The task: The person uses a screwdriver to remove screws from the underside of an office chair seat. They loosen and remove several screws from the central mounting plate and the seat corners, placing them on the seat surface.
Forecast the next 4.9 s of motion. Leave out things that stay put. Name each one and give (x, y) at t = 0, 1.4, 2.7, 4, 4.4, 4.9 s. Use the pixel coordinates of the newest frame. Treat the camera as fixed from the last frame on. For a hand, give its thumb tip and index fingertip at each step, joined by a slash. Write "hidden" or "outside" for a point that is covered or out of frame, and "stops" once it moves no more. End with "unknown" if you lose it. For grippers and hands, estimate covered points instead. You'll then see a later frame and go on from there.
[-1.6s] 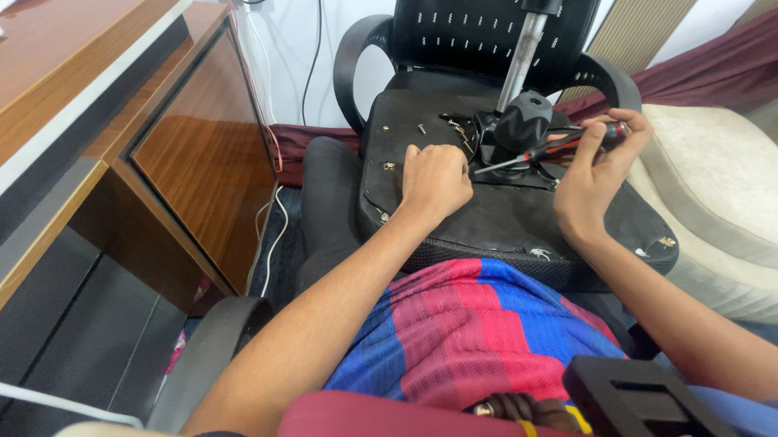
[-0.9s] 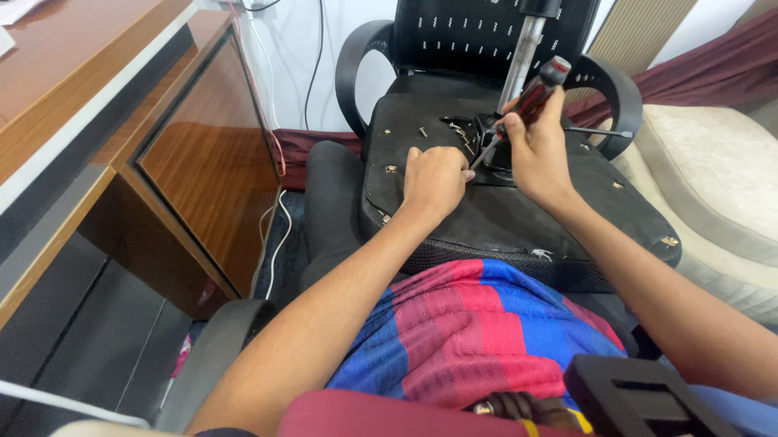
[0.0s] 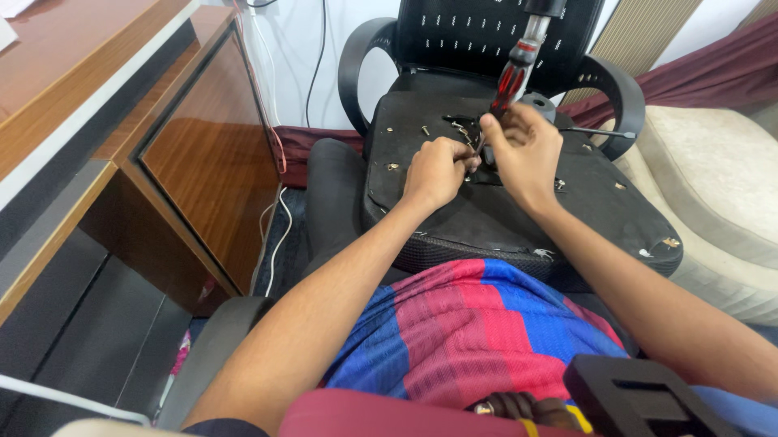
red and black screwdriver: (502, 102) (483, 95) (489, 101) (497, 101) stops
left hand: (472, 161)/(476, 157) (471, 161)/(469, 157) (465, 174)/(464, 166) stops
right hand: (485, 118)/(496, 107) (480, 104)/(496, 71) (473, 136)/(472, 128) (473, 141)/(476, 143) (475, 140)/(473, 140) (468, 142)/(476, 146)

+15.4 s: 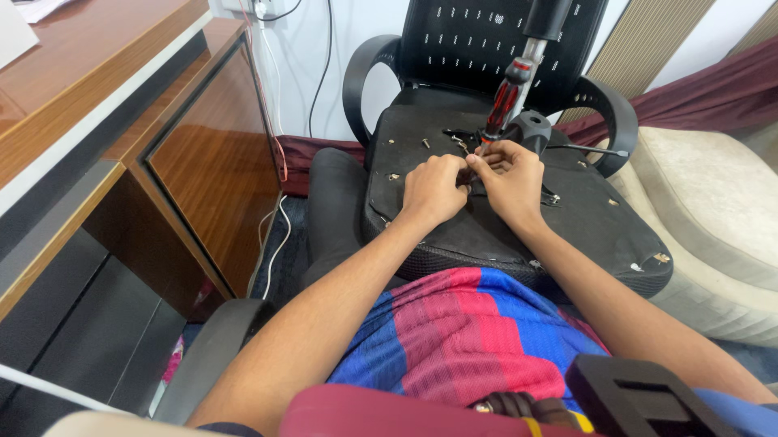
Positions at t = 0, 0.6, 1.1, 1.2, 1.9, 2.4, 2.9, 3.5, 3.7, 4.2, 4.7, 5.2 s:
left hand: (464, 187)/(469, 176) (464, 190)/(467, 180) (462, 189)/(469, 178) (463, 189)/(469, 178) (468, 188)/(464, 180) (466, 185)/(469, 179) (465, 185)/(467, 180) (464, 188)/(460, 190) (462, 191)/(456, 187) (464, 192)/(457, 186) (468, 190)/(456, 185) (466, 186)/(462, 177)
right hand: (470, 156)/(478, 155) (475, 156)/(477, 148) (479, 156)/(495, 134) (475, 155)/(480, 143) (471, 159)/(476, 151) (482, 151)/(484, 146) (483, 150)/(485, 146) (484, 150)/(488, 147) (482, 153)/(490, 139) (478, 154)/(490, 145) (475, 154)/(494, 140) (474, 154)/(493, 134)

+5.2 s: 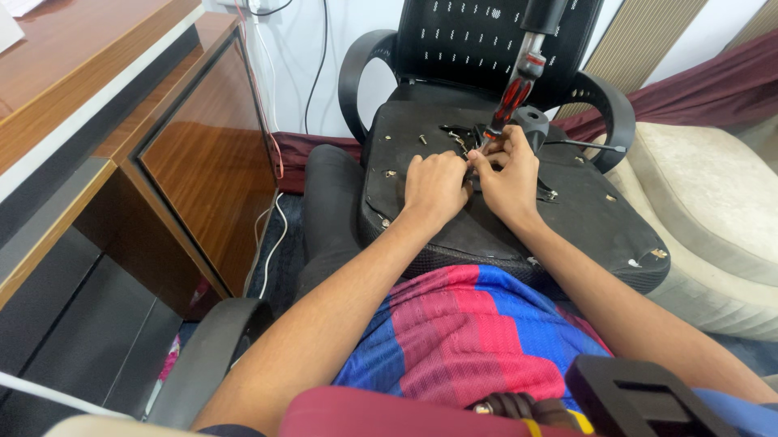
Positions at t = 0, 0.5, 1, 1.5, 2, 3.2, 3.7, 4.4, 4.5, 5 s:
red and black screwdriver: (503, 113) (502, 111) (488, 112) (487, 112) (485, 113) (508, 112) (501, 116) (512, 115) stops
right hand: (473, 152)/(493, 132) (472, 147)/(489, 132) (468, 152)/(480, 143) (471, 150)/(476, 148) (469, 151)/(476, 152) (476, 144)/(478, 148) (468, 149)/(476, 149) (483, 140)/(486, 143) stops

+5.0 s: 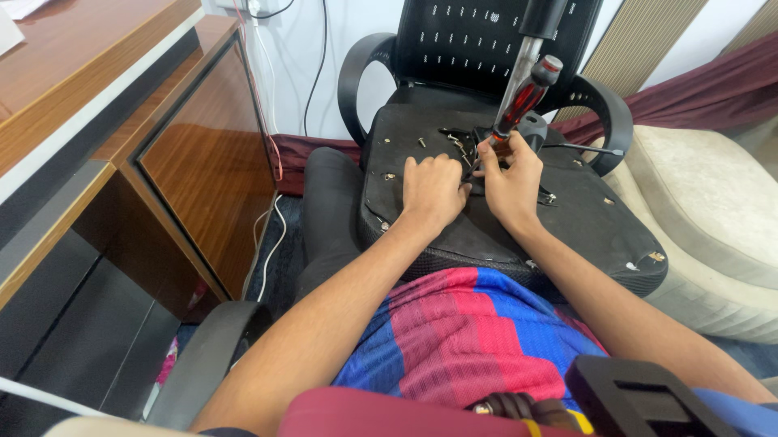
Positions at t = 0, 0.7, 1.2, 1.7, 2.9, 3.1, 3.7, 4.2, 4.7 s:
red and black screwdriver: (511, 118) (506, 114) (505, 114) (502, 115) (495, 113) (488, 111) (480, 113) (480, 110) (490, 109)
right hand: (481, 143)/(485, 145) (478, 143)/(482, 147) (478, 142)/(482, 146) (475, 144)/(479, 148) (472, 155)/(472, 142) (465, 161)/(467, 147) (461, 157)/(468, 154) (464, 155)/(466, 153) (471, 151)/(468, 152)

